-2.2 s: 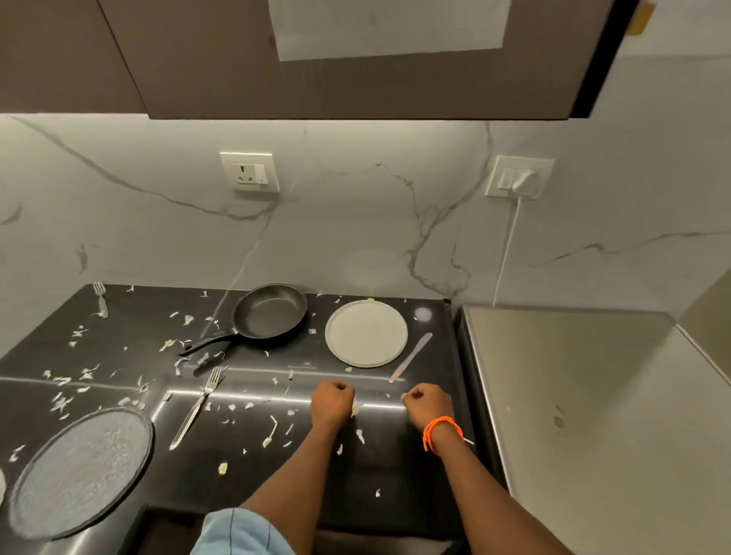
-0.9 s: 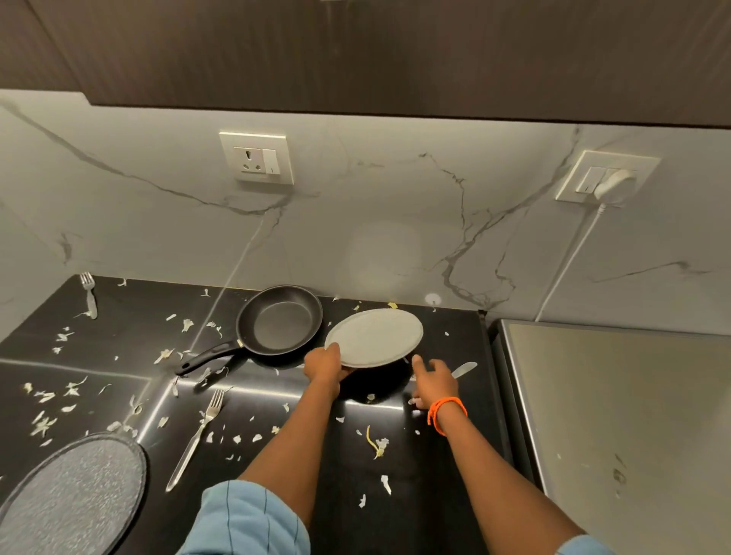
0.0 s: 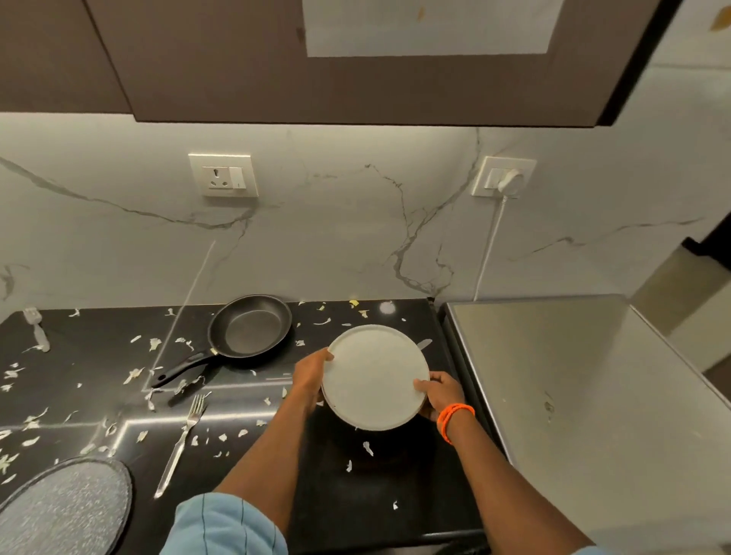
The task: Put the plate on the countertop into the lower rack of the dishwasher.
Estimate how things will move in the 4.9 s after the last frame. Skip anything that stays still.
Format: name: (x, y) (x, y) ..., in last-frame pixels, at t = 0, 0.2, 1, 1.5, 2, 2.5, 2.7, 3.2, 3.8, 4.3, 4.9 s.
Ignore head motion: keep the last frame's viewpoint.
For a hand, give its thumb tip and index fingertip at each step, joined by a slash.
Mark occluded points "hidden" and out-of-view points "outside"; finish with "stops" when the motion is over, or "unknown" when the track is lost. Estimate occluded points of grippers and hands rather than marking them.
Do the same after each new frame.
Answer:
white round plate: (375, 377) (407, 393) outside outside outside outside outside outside outside outside hidden
left hand: (332, 358)/(334, 359) (367, 362)/(366, 368) outside outside outside outside outside outside outside outside outside
right hand: (414, 388)/(419, 383) (450, 399)/(458, 405) outside outside outside outside outside outside outside outside outside

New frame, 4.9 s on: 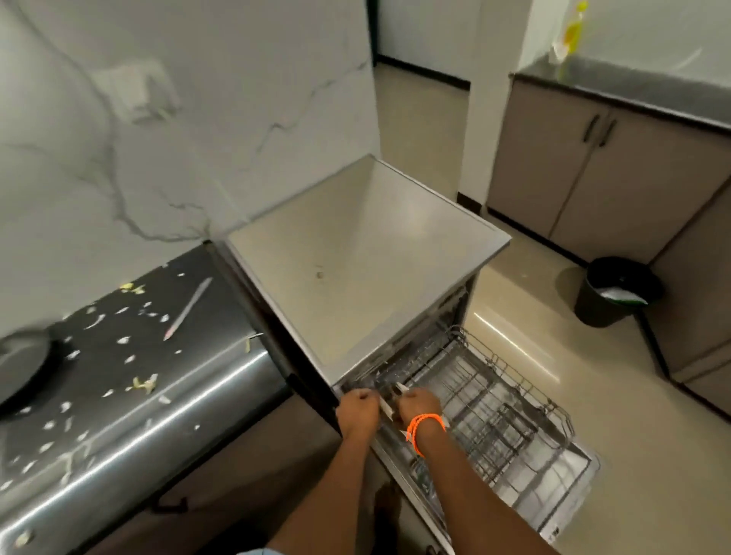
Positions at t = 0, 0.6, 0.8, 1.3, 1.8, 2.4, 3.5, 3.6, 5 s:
grey speckled plate: hidden outside outside outside outside outside outside outside (381, 379)
left hand: (374, 399)/(383, 403) (133, 505)/(134, 525) outside outside outside outside outside outside (323, 348)/(321, 376)
right hand: (391, 406)/(393, 412) (200, 464)/(204, 468) (102, 524)/(100, 529) outside outside outside outside outside (432, 403)/(436, 395)

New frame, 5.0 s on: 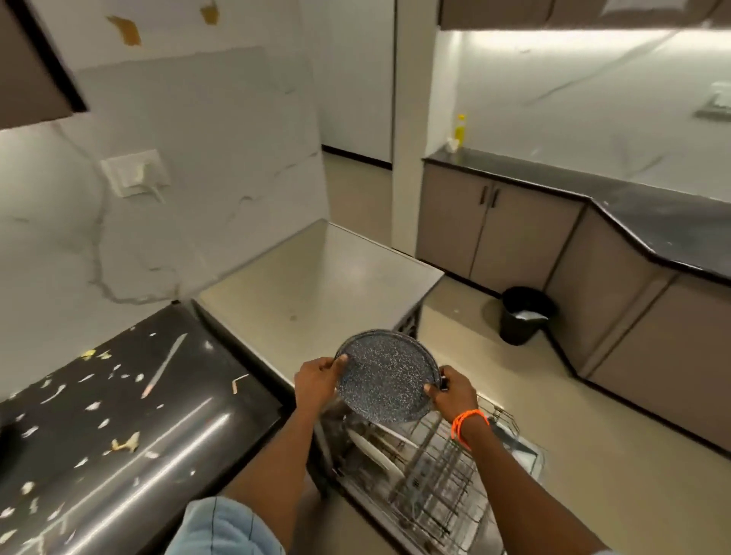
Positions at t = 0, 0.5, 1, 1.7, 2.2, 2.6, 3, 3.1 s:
grey speckled plate: (387, 377) (465, 380) (449, 389) (424, 389) (419, 398) (420, 395) (424, 386) (424, 386)
left hand: (347, 350)/(343, 376) (430, 360)/(431, 360) (422, 375)/(425, 374) (403, 386)/(405, 374) (401, 394)/(403, 381) (406, 403)/(409, 389) (420, 387)/(423, 381) (419, 380)/(421, 375)
right hand: (426, 391)/(428, 383) (499, 402)/(499, 404) (476, 399)/(474, 396) (447, 394)/(442, 392) (439, 409)/(435, 401) (439, 407)/(438, 397) (455, 389)/(449, 377) (454, 384)/(446, 375)

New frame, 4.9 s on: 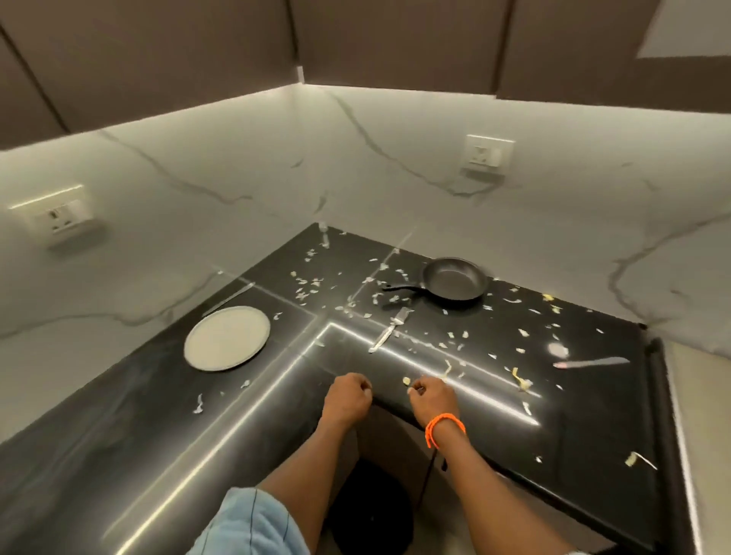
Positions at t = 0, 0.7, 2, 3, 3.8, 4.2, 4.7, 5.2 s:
cream round plate: (227, 338) (227, 338) (223, 303) (584, 423) outside outside outside outside
left hand: (366, 393)/(373, 394) (214, 405)/(220, 410) (191, 306)/(199, 313) (534, 382)/(537, 393) outside outside outside outside
right hand: (411, 392)/(407, 396) (266, 376)/(269, 374) (261, 310)/(264, 315) (658, 470)/(652, 464) outside outside outside outside

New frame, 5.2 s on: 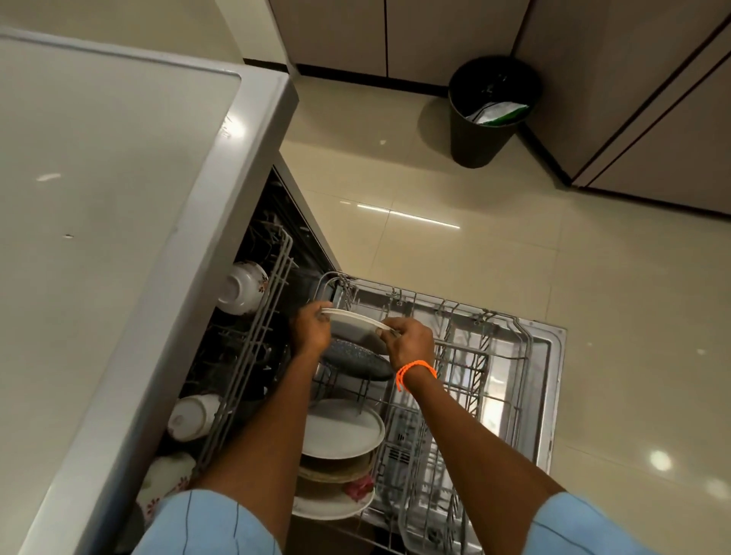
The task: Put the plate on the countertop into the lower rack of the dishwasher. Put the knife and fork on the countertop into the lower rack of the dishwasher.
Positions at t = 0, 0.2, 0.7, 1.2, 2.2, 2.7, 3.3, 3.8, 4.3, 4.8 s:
cream round plate: (356, 328) (357, 333) (364, 353) (364, 353) (364, 353) hidden hidden hidden hidden hidden
left hand: (322, 315)/(329, 306) (323, 327)/(333, 312) (333, 334)/(341, 318) (306, 401)/(319, 374) unknown
right hand: (380, 331)/(384, 324) (383, 340)/(378, 329) (411, 349)/(393, 328) (395, 398)/(372, 372) unknown

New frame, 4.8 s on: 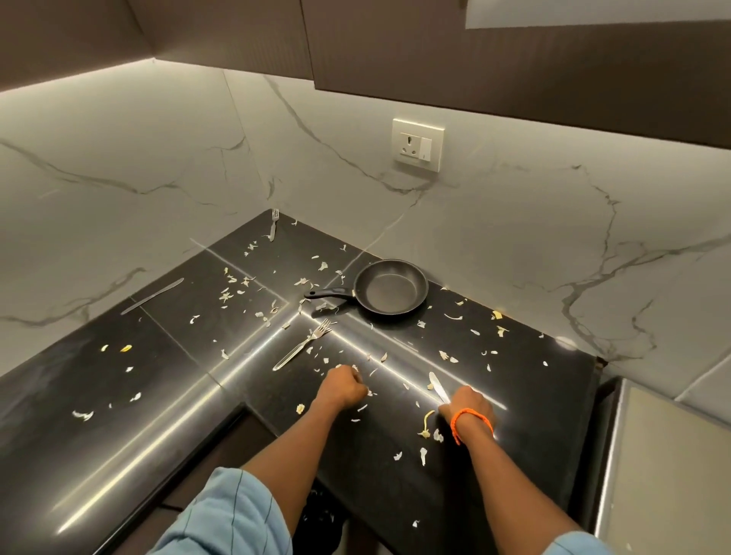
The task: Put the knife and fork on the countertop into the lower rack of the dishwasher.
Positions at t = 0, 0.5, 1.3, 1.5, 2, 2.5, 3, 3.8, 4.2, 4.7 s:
steel table knife: (448, 400) (449, 394) (438, 401) (439, 405) (448, 420) (441, 418) (409, 393) (255, 349) (212, 330) (207, 331)
left hand: (362, 392)/(362, 393) (357, 393)/(357, 393) (372, 397)/(368, 400) (399, 393)/(402, 386) (435, 390)/(437, 386) (428, 403)/(433, 392) (397, 388)/(398, 378) (212, 360)/(213, 352) (163, 328)/(161, 321) (142, 309)/(137, 308)
right hand: (448, 412)/(454, 409) (451, 402)/(455, 400) (435, 421)/(446, 411) (445, 423)/(451, 410) (466, 430)/(463, 422) (460, 430)/(459, 420) (411, 398)/(407, 402) (249, 350)/(250, 357) (201, 327)/(204, 331) (194, 321)/(204, 319)

